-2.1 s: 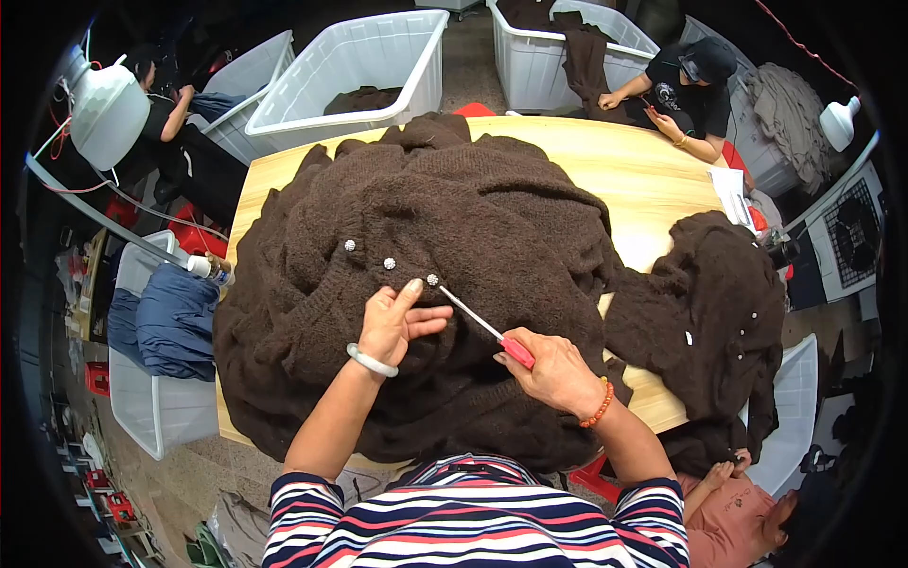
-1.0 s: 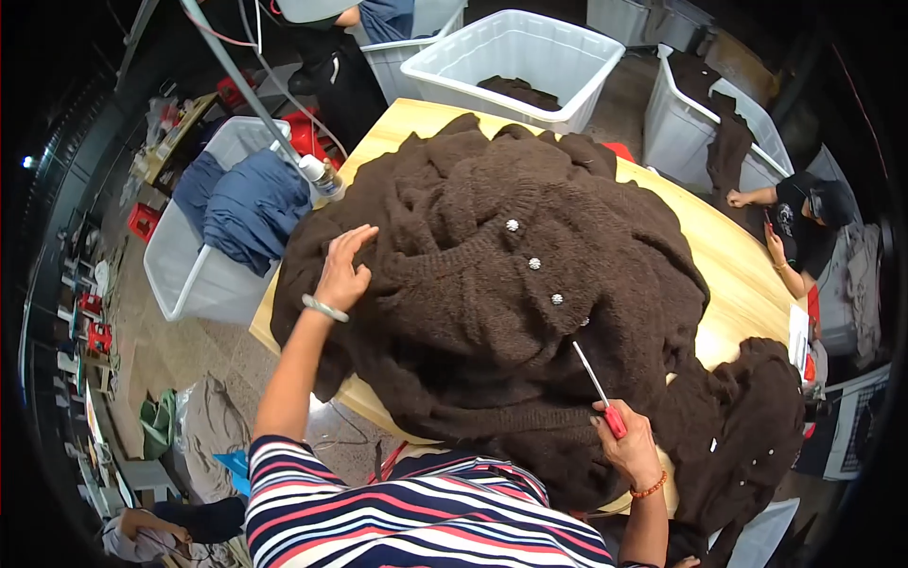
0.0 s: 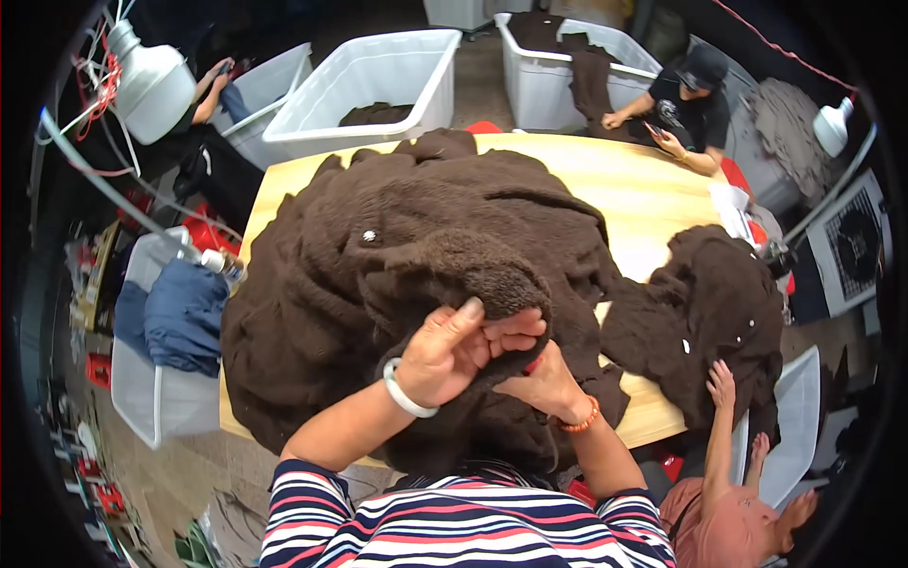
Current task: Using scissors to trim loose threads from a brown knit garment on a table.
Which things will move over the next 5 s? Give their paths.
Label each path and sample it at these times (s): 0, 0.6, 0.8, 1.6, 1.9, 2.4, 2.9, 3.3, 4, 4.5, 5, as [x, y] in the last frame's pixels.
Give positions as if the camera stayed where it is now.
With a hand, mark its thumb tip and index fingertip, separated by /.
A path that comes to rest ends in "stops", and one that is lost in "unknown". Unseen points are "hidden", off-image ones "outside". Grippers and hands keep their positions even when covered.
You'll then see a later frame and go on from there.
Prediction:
red air blow gun with metal nozzle: [535, 362] [572, 330] [601, 311] [565, 313] [572, 333] [555, 362] [530, 361] [511, 328] [550, 372] [548, 351] [534, 356]
brown knit cardigan with silver buttons: [454, 291] [478, 300] [498, 296] [498, 270] [480, 279] [478, 292] [471, 297] [472, 287] [469, 291] [464, 291] [462, 288]
left hand: [467, 299]/[515, 297] [452, 245]/[451, 225] [464, 264]/[461, 248] [474, 290]/[483, 246] [441, 324]/[429, 300] [447, 318]/[475, 294] [435, 318]/[456, 290] [437, 313]/[457, 291] [451, 333]/[472, 296] [424, 242]/[427, 209] [445, 257]/[444, 249]
right hand: [482, 382]/[493, 346] [561, 349]/[567, 337] [593, 330]/[600, 318] [559, 330]/[567, 313] [567, 346]/[575, 331] [550, 368]/[558, 357] [529, 362]/[538, 355] [511, 335]/[520, 330] [545, 379]/[549, 368] [536, 357]/[543, 343] [526, 364]/[533, 351]

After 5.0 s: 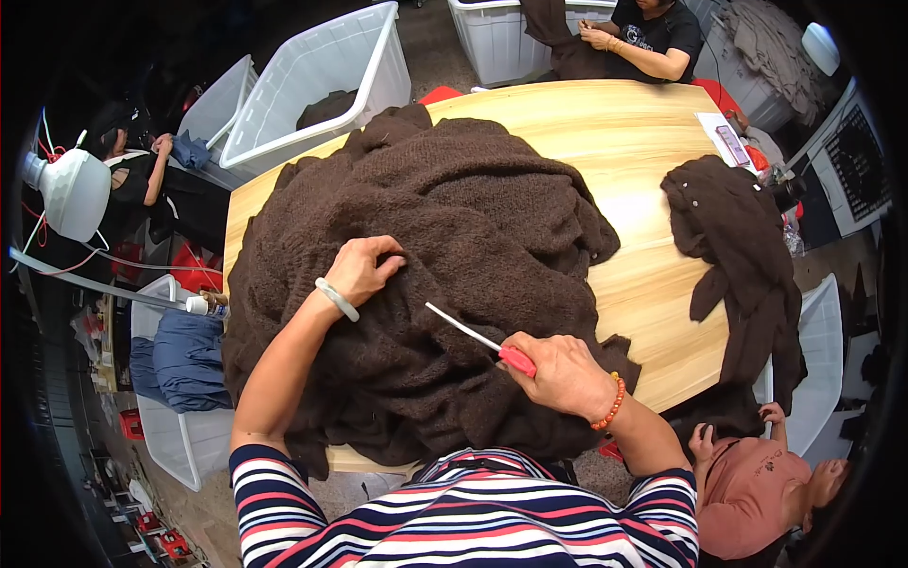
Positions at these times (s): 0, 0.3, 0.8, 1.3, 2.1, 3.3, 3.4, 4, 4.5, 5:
red air blow gun with metal nozzle: [512, 358] [526, 355] [525, 379] [486, 381] [460, 400] [509, 420] [492, 420] [610, 365] [650, 373] [557, 326]
brown knit cardigan with silver buttons: [426, 291] [425, 291] [419, 291] [407, 296] [503, 268] [454, 277] [454, 277] [454, 277] [482, 283] [394, 273]
left hand: [400, 262]/[398, 252] [389, 228]/[384, 245] [437, 292]/[425, 279] [364, 306]/[350, 299] [430, 122]/[419, 117] [440, 432]/[431, 384] [439, 424]/[438, 388] [548, 324]/[551, 306] [507, 239]/[537, 226] [160, 278]/[151, 248]
right hand: [504, 368]/[511, 352] [512, 363]/[518, 347] [519, 385]/[527, 368] [484, 387]/[487, 371] [450, 419]/[435, 372] [518, 437]/[509, 408] [505, 435]/[495, 408] [603, 378]/[608, 357] [645, 384]/[647, 364] [555, 339]/[545, 309]

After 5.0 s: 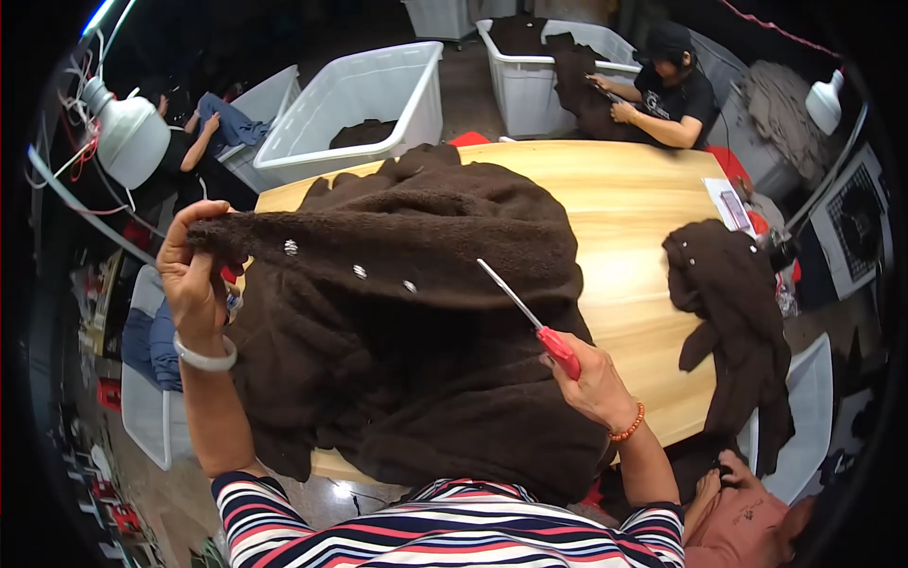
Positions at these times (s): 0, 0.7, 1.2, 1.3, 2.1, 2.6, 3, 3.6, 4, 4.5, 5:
red air blow gun with metal nozzle: [555, 348] [496, 346] [416, 338] [398, 337] [360, 347] [389, 356] [405, 358] [435, 359] [504, 327] [455, 351] [440, 397]
brown knit cardigan with silver buttons: [411, 291] [411, 305] [399, 309] [394, 309] [379, 310] [384, 315] [386, 320] [375, 317] [422, 322] [406, 333] [400, 331]
left hand: [213, 234]/[214, 205] [246, 254]/[252, 254] [261, 277]/[261, 266] [263, 274]/[261, 262] [267, 285]/[281, 282] [288, 299]/[294, 285] [322, 318]/[323, 297] [334, 308]/[330, 288] [480, 467]/[489, 452] [338, 370]/[347, 365] [361, 362]/[357, 354]
right hand: [552, 360]/[546, 332] [496, 364]/[484, 337] [416, 362]/[404, 326] [396, 360]/[387, 324] [362, 370]/[357, 339] [389, 377]/[385, 349] [403, 377]/[403, 352] [437, 382]/[425, 348] [494, 350]/[490, 318] [454, 371]/[445, 338] [443, 415]/[440, 390]

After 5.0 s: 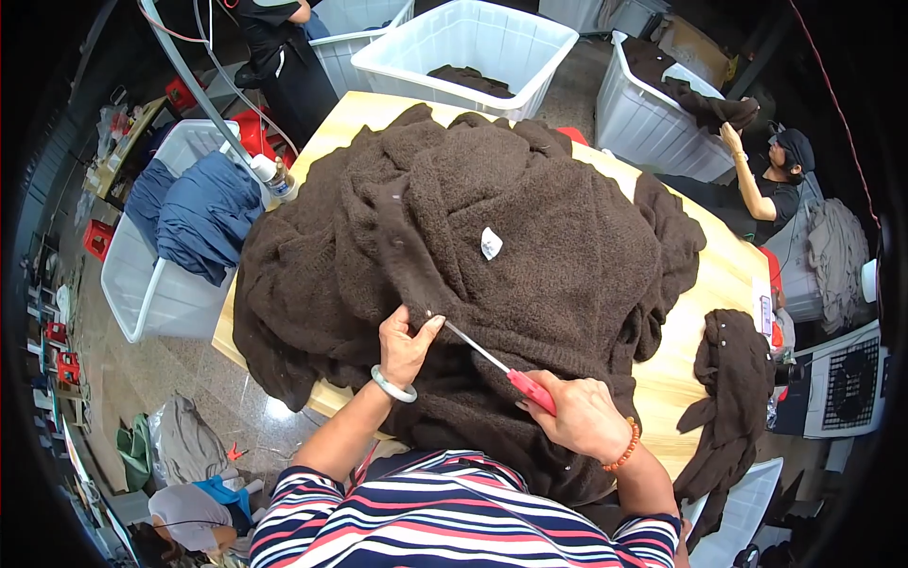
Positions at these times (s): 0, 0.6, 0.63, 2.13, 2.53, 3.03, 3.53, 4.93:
red air blow gun with metal nozzle: [528, 386] [514, 382] [514, 381] [473, 335] [478, 341] [470, 351] [465, 371] [412, 323]
brown knit cardigan with silver buttons: [511, 305] [502, 300] [502, 300] [494, 289] [494, 292] [490, 295] [493, 293] [457, 293]
left hand: [439, 316]/[437, 306] [389, 279]/[382, 272] [387, 273]/[382, 267] [395, 244]/[400, 237] [388, 245]/[393, 236] [386, 269]/[386, 263] [384, 279]/[388, 273] [437, 418]/[430, 389]
right hand: [526, 406]/[529, 379] [513, 401]/[511, 371] [511, 399]/[509, 369] [471, 350]/[482, 326] [479, 360]/[485, 336] [471, 370]/[477, 347] [468, 385]/[480, 367] [379, 341]/[374, 303]

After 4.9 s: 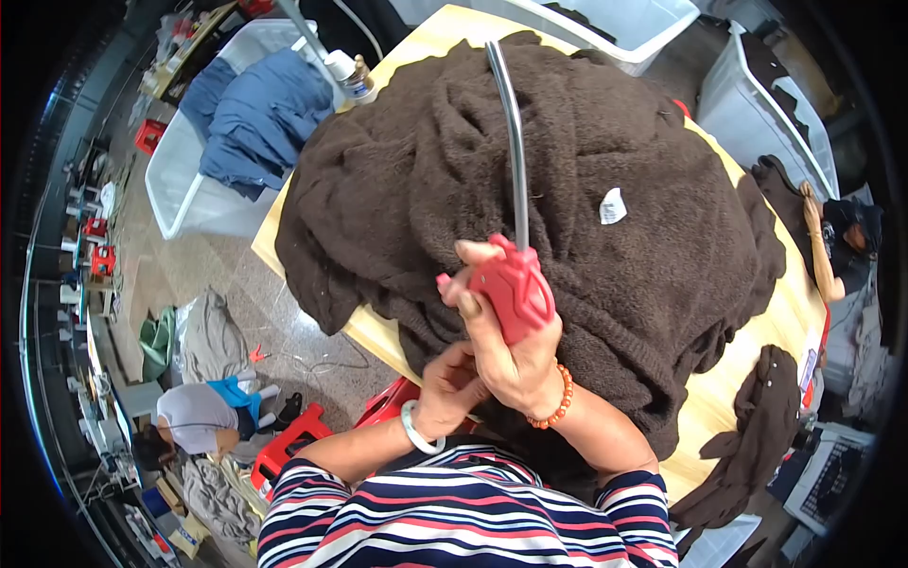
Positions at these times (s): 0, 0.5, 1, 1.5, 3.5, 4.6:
red air blow gun with metal nozzle: [511, 284] [298, 293] [363, 306] hidden hidden [388, 306]
brown knit cardigan with silver buttons: [589, 263] [589, 263] [589, 263] [576, 275] hidden [637, 403]
left hand: [493, 387]/[494, 353] [267, 357]/[264, 343] [340, 348]/[344, 341] [373, 281]/[369, 274] unknown
right hand: [463, 297]/[467, 246] [483, 299]/[473, 274] [608, 318]/[608, 299] [641, 344]/[647, 312] unknown

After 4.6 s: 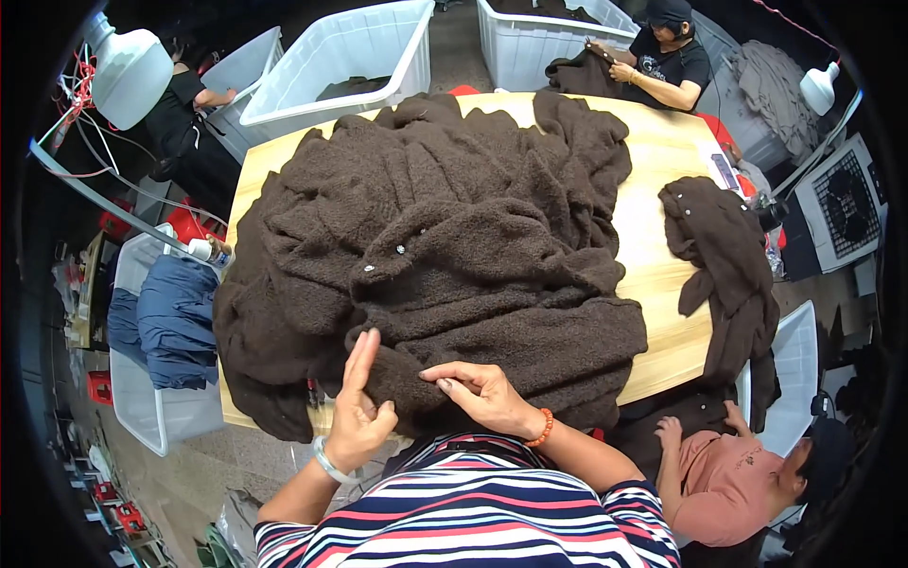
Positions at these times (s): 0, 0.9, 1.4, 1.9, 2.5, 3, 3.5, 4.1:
brown knit cardigan with silver buttons: [490, 319] [496, 321] [501, 299] [486, 323] [481, 310] [512, 302] [524, 322] [512, 327]
left hand: [383, 408]/[374, 334] [297, 284]/[308, 272] [365, 269]/[383, 271] [340, 280]/[347, 273] [299, 300]/[314, 288] [272, 318]/[296, 296] [448, 339]/[455, 334] [457, 373]/[454, 359]
right hand: [441, 383]/[425, 373] [600, 381]/[580, 351] [585, 226]/[588, 196] [546, 327]/[517, 308] [545, 262]/[542, 240] [668, 217]/[665, 198] [624, 310]/[626, 295] [479, 371]/[474, 369]

